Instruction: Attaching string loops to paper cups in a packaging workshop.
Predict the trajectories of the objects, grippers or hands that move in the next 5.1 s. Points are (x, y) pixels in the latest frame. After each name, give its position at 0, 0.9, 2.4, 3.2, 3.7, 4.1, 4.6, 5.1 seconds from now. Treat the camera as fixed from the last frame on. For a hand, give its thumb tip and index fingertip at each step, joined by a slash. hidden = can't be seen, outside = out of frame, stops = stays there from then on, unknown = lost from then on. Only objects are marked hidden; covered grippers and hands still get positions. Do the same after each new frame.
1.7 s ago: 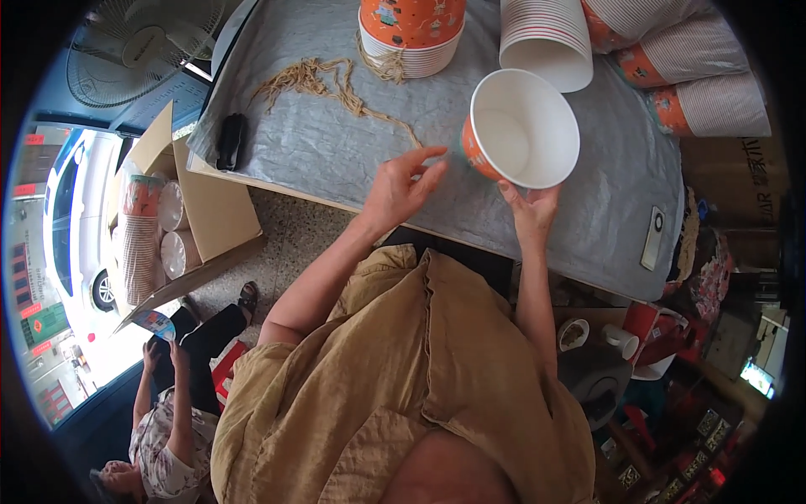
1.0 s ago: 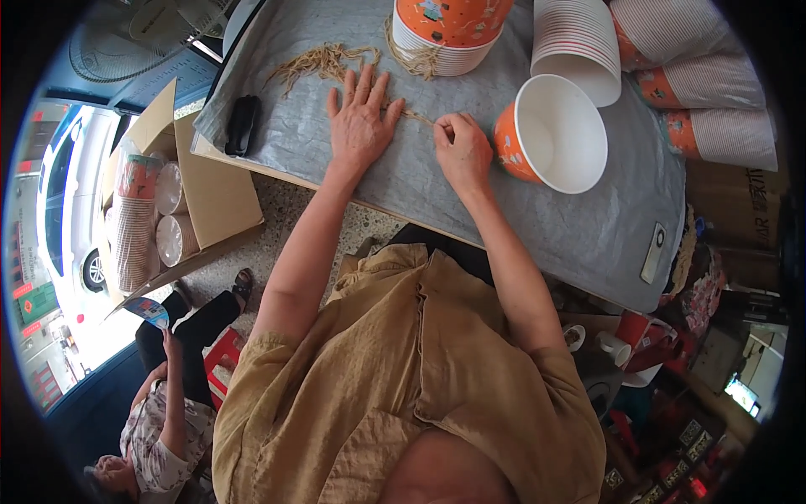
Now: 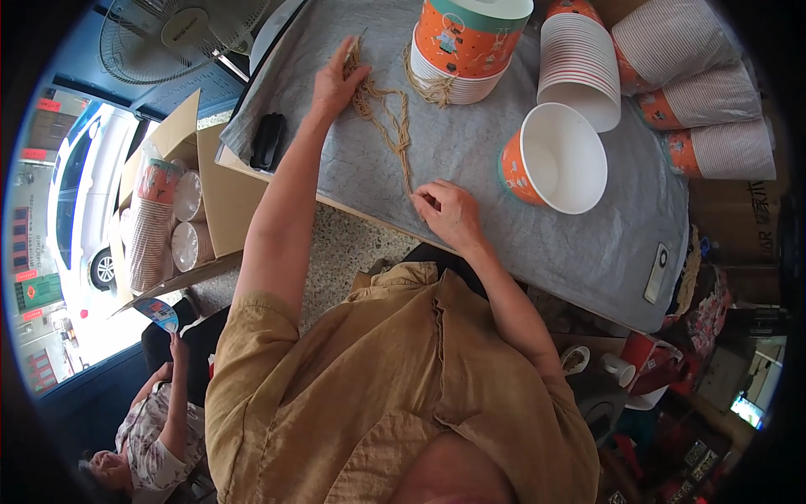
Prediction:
long bundle of jute strings: (382, 111) (379, 122) (385, 124) (463, 148) (427, 55) outside (354, 97) (320, 115)
small bunch of jute strings: hidden hidden (324, 91) (324, 91) (324, 91) (324, 91) (327, 88) (340, 103)
left hand: (364, 68)/(351, 39) (348, 165)/(358, 154) (286, 39)/(296, 37) (460, 197)/(474, 166) (353, 171)/(348, 172) (326, 146)/(327, 133) (340, 120)/(332, 117) (339, 100)/(344, 96)
right hand: (420, 196)/(423, 189) (419, 148)/(426, 136) (459, 180)/(448, 196) (518, 162)/(492, 180) outside outside (368, 140)/(369, 149) (358, 115)/(342, 101)

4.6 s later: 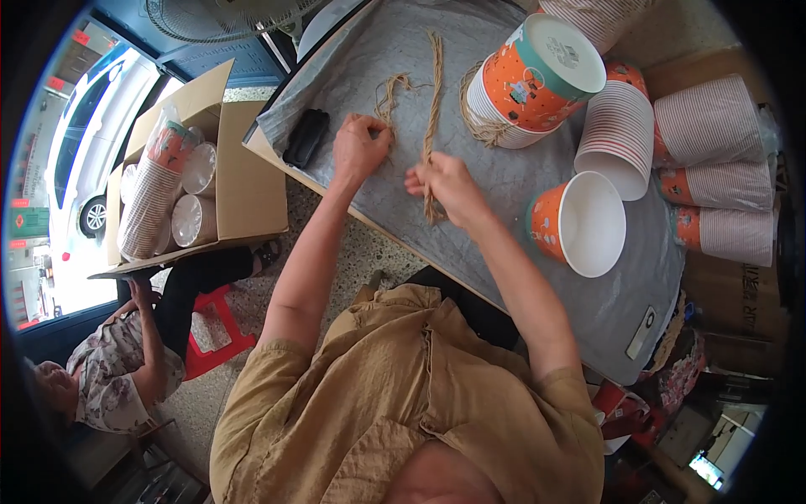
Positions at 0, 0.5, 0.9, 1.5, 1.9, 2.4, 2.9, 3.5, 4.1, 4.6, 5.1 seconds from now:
long bundle of jute strings: (432, 126) (438, 157) (438, 157) (438, 157) (438, 157) (438, 157) (437, 127) (432, 135) (442, 143) stops
small bunch of jute strings: (388, 98) (421, 129) (438, 118) (458, 137) (480, 133) (457, 77) hidden hidden hidden hidden hidden
left hand: (387, 131)/(379, 125) (410, 120)/(412, 116) (408, 95)/(425, 96) (404, 101)/(419, 107) (381, 161)/(385, 170) (438, 100)/(447, 120) (417, 59)/(452, 59) (430, 51)/(420, 49) (512, 223)/(517, 213) (463, 269)/(456, 264) (400, 133)/(402, 130)
right hand: (414, 161)/(412, 169) (421, 139)/(406, 119) (459, 128)/(448, 137) (497, 161)/(488, 176) (598, 106)/(573, 124) (517, 34)/(497, 50) (428, 164)/(419, 174) (419, 208)/(415, 213) (515, 269)/(517, 261) (512, 266)/(513, 260) (446, 152)/(448, 156)

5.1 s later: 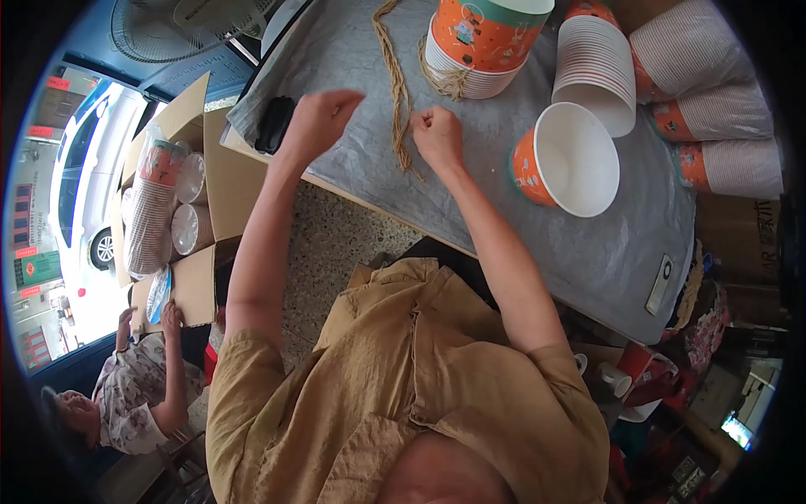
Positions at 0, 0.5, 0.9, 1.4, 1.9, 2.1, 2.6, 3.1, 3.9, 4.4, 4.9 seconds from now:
single jute string: hidden (409, 119) (416, 121) (419, 126) (422, 138) (454, 178) hidden hidden (518, 245) (529, 255) (529, 245)
left hand: (356, 103)/(360, 101) (406, 77)/(395, 51) (405, 76)/(398, 51) (406, 76)/(397, 49) (405, 75)/(396, 50) (404, 75)/(396, 50) (402, 77)/(403, 63) (485, 170)/(483, 163) (503, 256)/(508, 242) (489, 243)/(493, 242) (476, 247)/(475, 246)
right hand: (413, 116)/(417, 120) (414, 119)/(413, 121) (424, 117)/(421, 122) (429, 116)/(424, 124) (429, 135)/(431, 142) (468, 205)/(467, 206) (647, 308)/(656, 300) (561, 260)/(558, 234) (522, 259)/(516, 225) (509, 251)/(511, 232) (510, 300)/(517, 293)

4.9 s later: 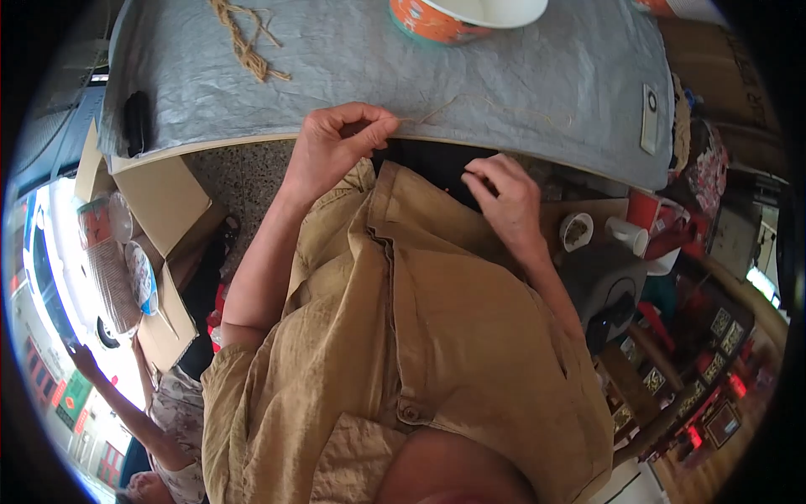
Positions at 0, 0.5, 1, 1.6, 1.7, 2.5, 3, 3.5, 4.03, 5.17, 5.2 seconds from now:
orange paper cup with white inside: (463, 15) (463, 15) (463, 15) (463, 15) (463, 15) (463, 15) (463, 15) outside (467, 31) (475, 13) (473, 12)
single jute string: (461, 98) (476, 108) (481, 104) (445, 154) (440, 151) (425, 138) (434, 129) (506, 64) (465, 98) (468, 81) (469, 79)
left hand: (390, 125)/(391, 126) (408, 168)/(409, 171) (419, 157)/(420, 161) (440, 178)/(441, 169) (429, 169)/(429, 158) (422, 123)/(411, 157) (423, 119)/(417, 144) (431, 23)/outside (406, 120)/(429, 96) (430, 91)/(456, 86) (431, 87)/(458, 83)
right hand: (469, 176)/(473, 164) (450, 196)/(455, 186) (449, 196)/(453, 193) (450, 155)/(441, 147) (443, 156)/(436, 157) (438, 142)/(433, 136) (442, 130)/(440, 127) (520, 63)/(512, 69) (479, 92)/(481, 100) (481, 84)/(486, 95) (482, 80)/(487, 90)

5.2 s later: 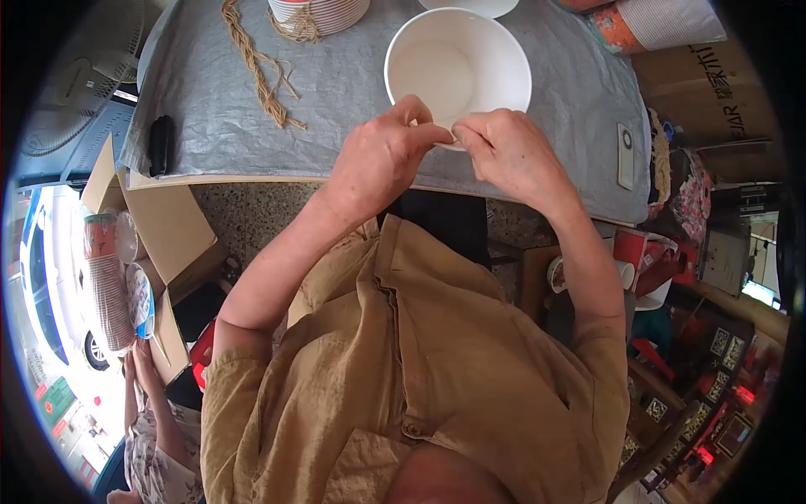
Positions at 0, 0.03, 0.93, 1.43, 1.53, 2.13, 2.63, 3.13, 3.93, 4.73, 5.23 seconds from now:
orange paper cup with white inside: (457, 76) (456, 74) (408, 59) (390, 52) stops
single jute string: (453, 134) (454, 131) (448, 128) (472, 144) (473, 137) (477, 134) (473, 128) (458, 126) (442, 112) (432, 117) (436, 123)
left hand: (422, 143)/(443, 137) (423, 139)/(445, 135) (400, 121)/(419, 113) (457, 142)/(456, 145) (457, 139)/(451, 150) (468, 133)/(465, 150) (450, 128)/(457, 131) (440, 132)/(442, 126) (419, 113)/(420, 112) (422, 118)/(426, 114) (427, 133)/(429, 124)
right hand: (464, 135)/(469, 145) (465, 132)/(470, 141) (446, 143)/(443, 149) (477, 154)/(472, 158) (490, 138)/(476, 141) (484, 141)/(486, 132) (491, 122)/(488, 124) (472, 111)/(463, 114) (456, 128)/(458, 118) (441, 131)/(448, 125) (445, 125)/(439, 125)

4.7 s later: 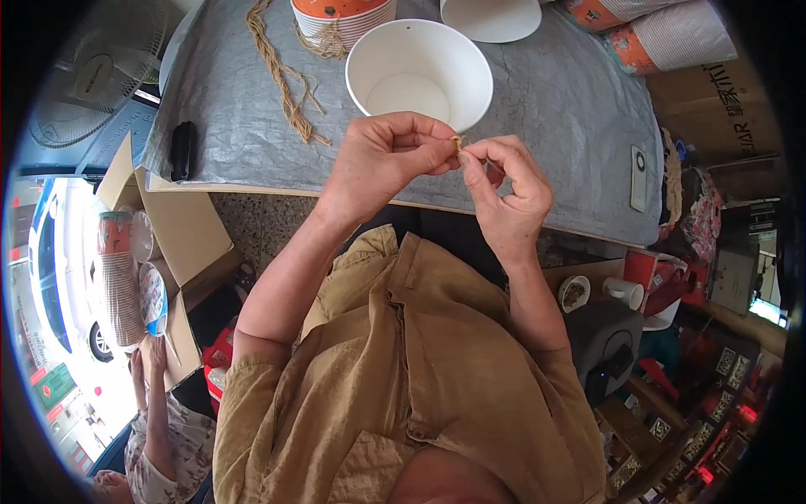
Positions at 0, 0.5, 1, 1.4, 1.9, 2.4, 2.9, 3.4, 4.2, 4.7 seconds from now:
single jute string: (457, 142) (460, 148) (461, 155) (453, 156) (450, 161) (455, 162) (454, 157) (455, 155) (462, 152) (478, 144)
left hand: (447, 144)/(451, 139) (452, 158)/(454, 149) (451, 159)/(452, 156) (446, 163)/(446, 155) (444, 168)/(438, 162) (444, 162)/(438, 161) (443, 163)/(443, 158) (443, 160)/(453, 146) (440, 158)/(448, 135) (464, 158)/(465, 146)
right hand: (465, 156)/(472, 152) (469, 151)/(463, 150) (485, 131)/(475, 136) (463, 154)/(457, 151) (456, 164)/(455, 159) (468, 157)/(456, 157) (464, 152)/(456, 157) (468, 145)/(459, 149) (483, 137)/(475, 144) (491, 139)/(484, 137)

